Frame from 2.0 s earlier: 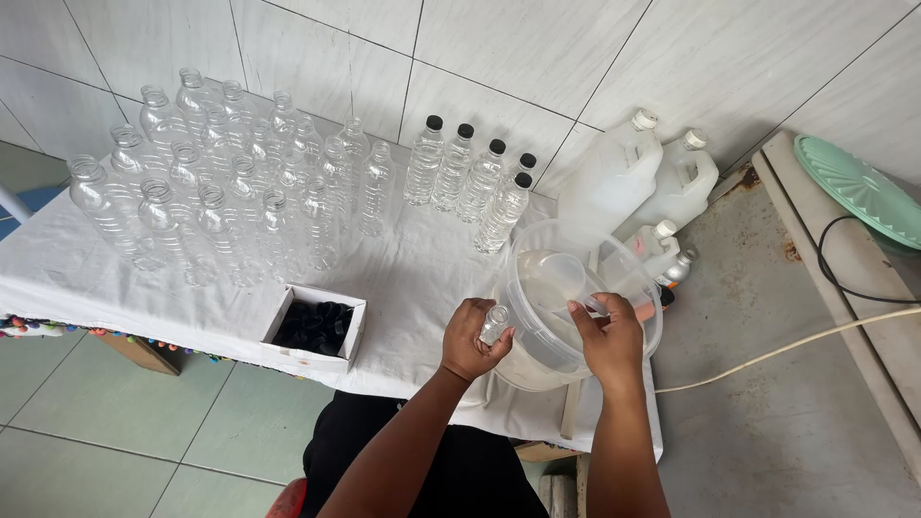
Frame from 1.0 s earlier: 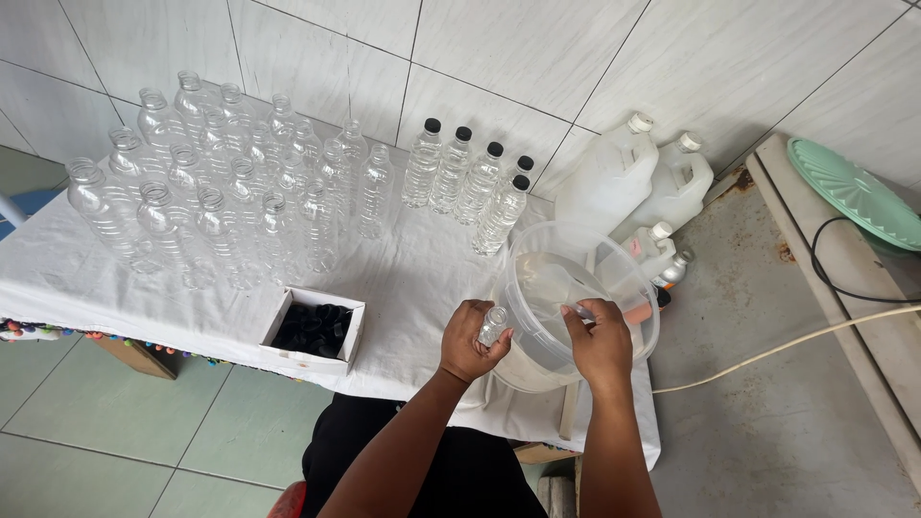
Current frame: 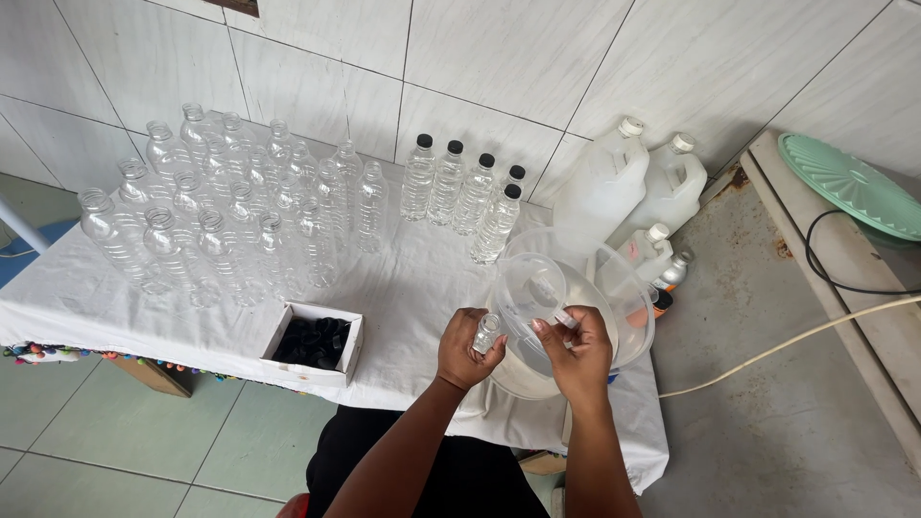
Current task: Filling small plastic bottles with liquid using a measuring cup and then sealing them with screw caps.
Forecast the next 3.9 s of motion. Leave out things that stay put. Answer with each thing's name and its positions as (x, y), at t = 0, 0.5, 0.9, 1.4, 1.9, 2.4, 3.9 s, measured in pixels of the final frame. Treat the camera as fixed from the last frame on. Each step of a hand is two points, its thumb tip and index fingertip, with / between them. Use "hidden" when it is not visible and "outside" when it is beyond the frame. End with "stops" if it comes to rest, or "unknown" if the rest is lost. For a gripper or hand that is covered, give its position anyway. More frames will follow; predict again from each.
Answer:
right hand: (537, 320)/(561, 320) (523, 326)/(551, 329) stops

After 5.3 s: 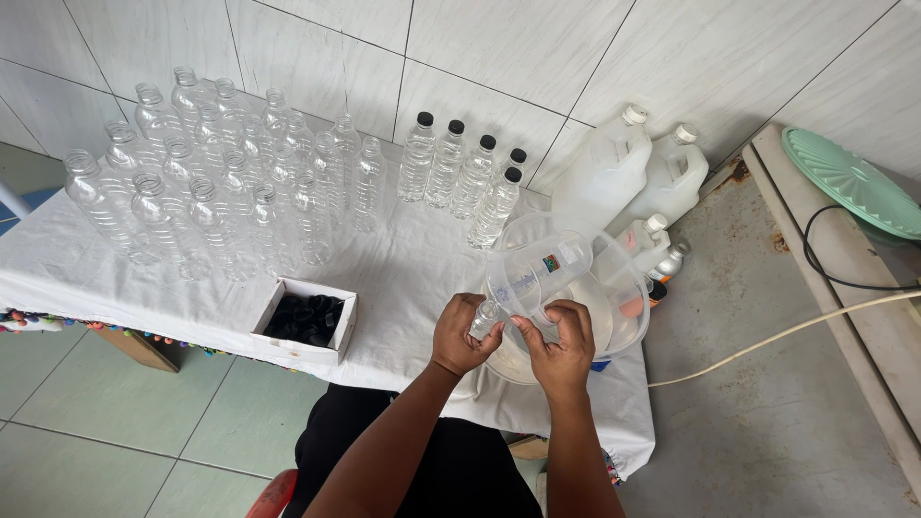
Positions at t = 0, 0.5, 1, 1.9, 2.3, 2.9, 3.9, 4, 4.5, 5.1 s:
clear plastic measuring cup: (538, 272) (539, 272) (538, 272) (539, 272) (540, 271) (539, 269) (553, 272) (557, 266) (532, 265) (528, 267)
right hand: (516, 316)/(545, 318) (515, 317)/(544, 318) (515, 316)/(544, 319) (515, 316)/(544, 320) (515, 317)/(543, 321) (551, 299)/(567, 302) (568, 290)/(580, 293) (576, 286)/(581, 292) (528, 300)/(557, 300) (517, 302)/(546, 302)

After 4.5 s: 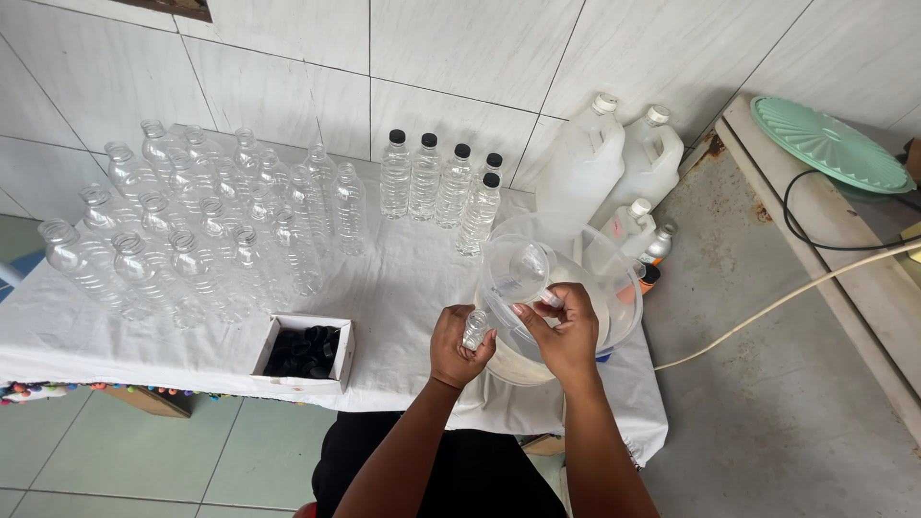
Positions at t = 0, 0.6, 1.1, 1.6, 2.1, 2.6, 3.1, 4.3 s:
right hand: (519, 306)/(547, 301) (507, 309)/(535, 306) (505, 314)/(533, 311) (504, 316)/(532, 311) stops

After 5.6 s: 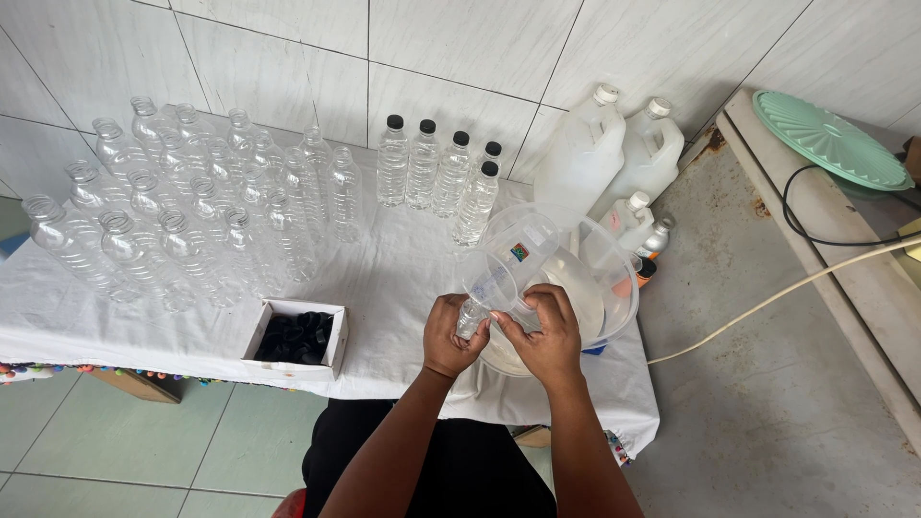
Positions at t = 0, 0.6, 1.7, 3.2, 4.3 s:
clear plastic measuring cup: (509, 260) (509, 260) (509, 262) (533, 276) (515, 259)
right hand: (497, 311)/(526, 308) (496, 312)/(525, 309) (498, 313)/(525, 311) (541, 287)/(547, 277) (509, 301)/(537, 293)

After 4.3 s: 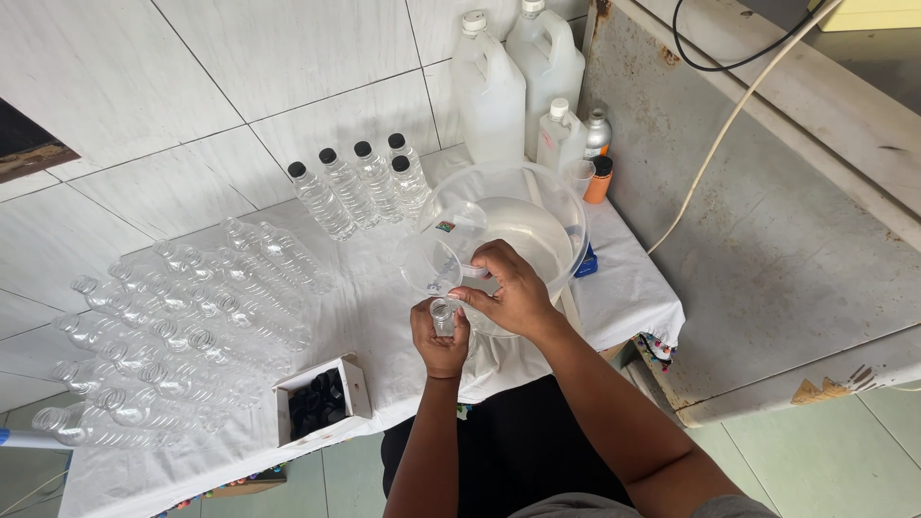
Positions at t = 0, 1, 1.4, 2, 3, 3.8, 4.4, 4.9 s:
right hand: (454, 291)/(475, 270) (466, 297)/(482, 277) (466, 298)/(484, 280) (467, 299)/(484, 283) stops

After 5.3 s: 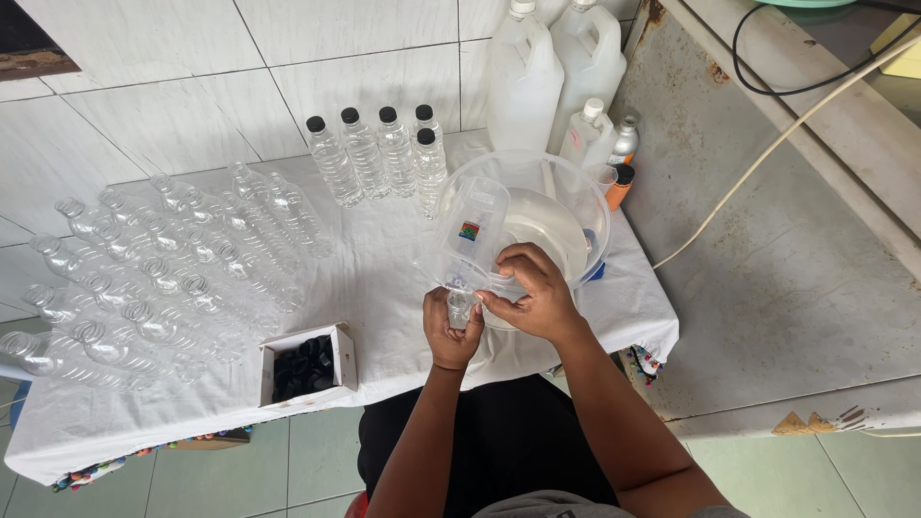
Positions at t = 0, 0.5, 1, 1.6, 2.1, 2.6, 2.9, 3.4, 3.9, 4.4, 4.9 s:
clear plastic measuring cup: (473, 233) (472, 233) (472, 233) (504, 229) (495, 247) (476, 219) (477, 228) (470, 238) stops
right hand: (482, 288)/(503, 278) (482, 289)/(502, 278) (479, 287)/(501, 275) (524, 236)/(534, 226) (517, 243)/(522, 237) (499, 246)/(518, 232) (483, 257)/(507, 245) (477, 272)/(505, 262) (475, 277)/(502, 266) stops

